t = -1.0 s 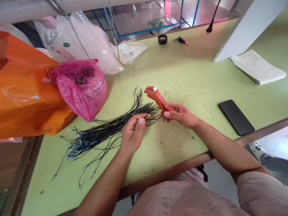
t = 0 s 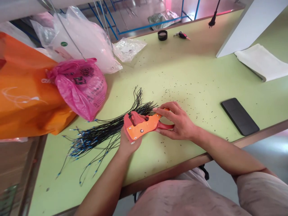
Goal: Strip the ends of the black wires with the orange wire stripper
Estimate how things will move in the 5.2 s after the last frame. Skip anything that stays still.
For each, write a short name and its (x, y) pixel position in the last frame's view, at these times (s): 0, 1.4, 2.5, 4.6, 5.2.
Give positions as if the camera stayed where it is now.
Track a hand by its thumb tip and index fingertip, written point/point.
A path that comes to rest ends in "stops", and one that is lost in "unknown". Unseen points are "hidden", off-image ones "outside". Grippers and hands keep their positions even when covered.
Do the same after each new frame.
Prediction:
orange wire stripper: (146, 125) (147, 132) stops
right hand: (155, 130)/(152, 111) (155, 133)/(156, 113) (155, 135)/(156, 113) (155, 133)/(157, 114) (155, 134)/(158, 119)

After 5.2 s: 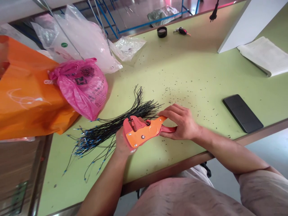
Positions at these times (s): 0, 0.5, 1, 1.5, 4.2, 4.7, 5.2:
orange wire stripper: (147, 131) (156, 106) (155, 106) (159, 100) (148, 128) stops
few black wires with blue tips: (113, 142) (115, 142) (114, 143) (126, 130) hidden hidden hidden
few black wires with blue tips: hidden hidden hidden hidden hidden (117, 142) (122, 138)
left hand: (133, 118)/(141, 123) (145, 125)/(145, 121) (142, 117)/(142, 115) (138, 122)/(137, 123) unknown
right hand: (155, 132)/(158, 118) (157, 122)/(164, 110) (157, 121)/(162, 107) (160, 116)/(164, 102) (155, 128)/(159, 115) (155, 130)/(156, 113) (156, 127)/(163, 119)

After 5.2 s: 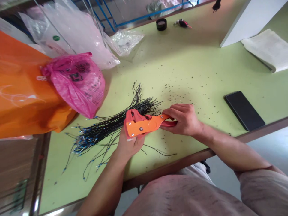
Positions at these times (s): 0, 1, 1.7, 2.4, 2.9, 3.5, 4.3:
orange wire stripper: (147, 125) (160, 95) (159, 95) (159, 95) (161, 91) (157, 101) (147, 125)
few black wires with blue tips: (121, 136) (129, 131) hidden hidden hidden hidden hidden
few black wires with blue tips: hidden hidden hidden hidden (126, 127) (119, 134) (118, 139)
right hand: (155, 125)/(162, 117) (160, 111)/(167, 98) (159, 111)/(166, 98) (159, 112)/(167, 98) (161, 110)/(167, 98) (157, 116)/(163, 105) (158, 122)/(155, 111)

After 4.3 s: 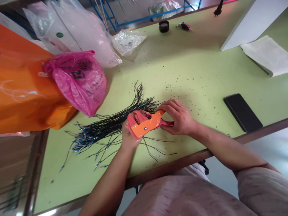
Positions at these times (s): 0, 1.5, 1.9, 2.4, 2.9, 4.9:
right hand: (159, 122)/(156, 110) (155, 127)/(156, 111) (155, 128)/(156, 113) (156, 128)/(156, 114) (154, 126)/(162, 117) (153, 128)/(160, 120)

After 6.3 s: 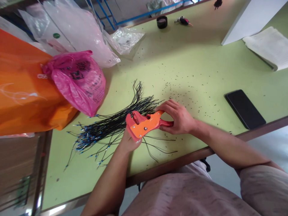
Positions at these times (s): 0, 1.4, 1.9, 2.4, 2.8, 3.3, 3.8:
orange wire stripper: (148, 124) (148, 129) (147, 126) (148, 124) (164, 90) (162, 91) (158, 95)
left hand: (145, 126)/(142, 121) (146, 122)/(145, 118) (143, 127)/(142, 119) (147, 129)/(147, 120) (144, 127)/(148, 107) (150, 124)/(151, 123) (146, 121)/(145, 112)
right hand: (157, 127)/(154, 113) (157, 123)/(155, 113) (157, 122)/(156, 111) (158, 122)/(160, 118) (160, 104)/(171, 101) (160, 104)/(169, 98) (158, 108)/(167, 100)

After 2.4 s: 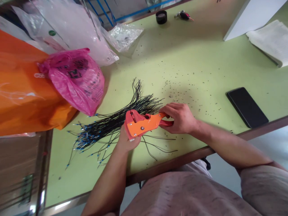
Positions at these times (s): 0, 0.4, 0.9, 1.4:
orange wire stripper: (147, 124) (163, 88) (162, 89) (158, 93)
left hand: (147, 128)/(147, 119) (143, 127)/(147, 106) (150, 123)/(151, 122) (146, 120)/(144, 111)
right hand: (158, 121)/(160, 117) (159, 103)/(171, 100) (160, 103)/(169, 97) (158, 107)/(167, 99)

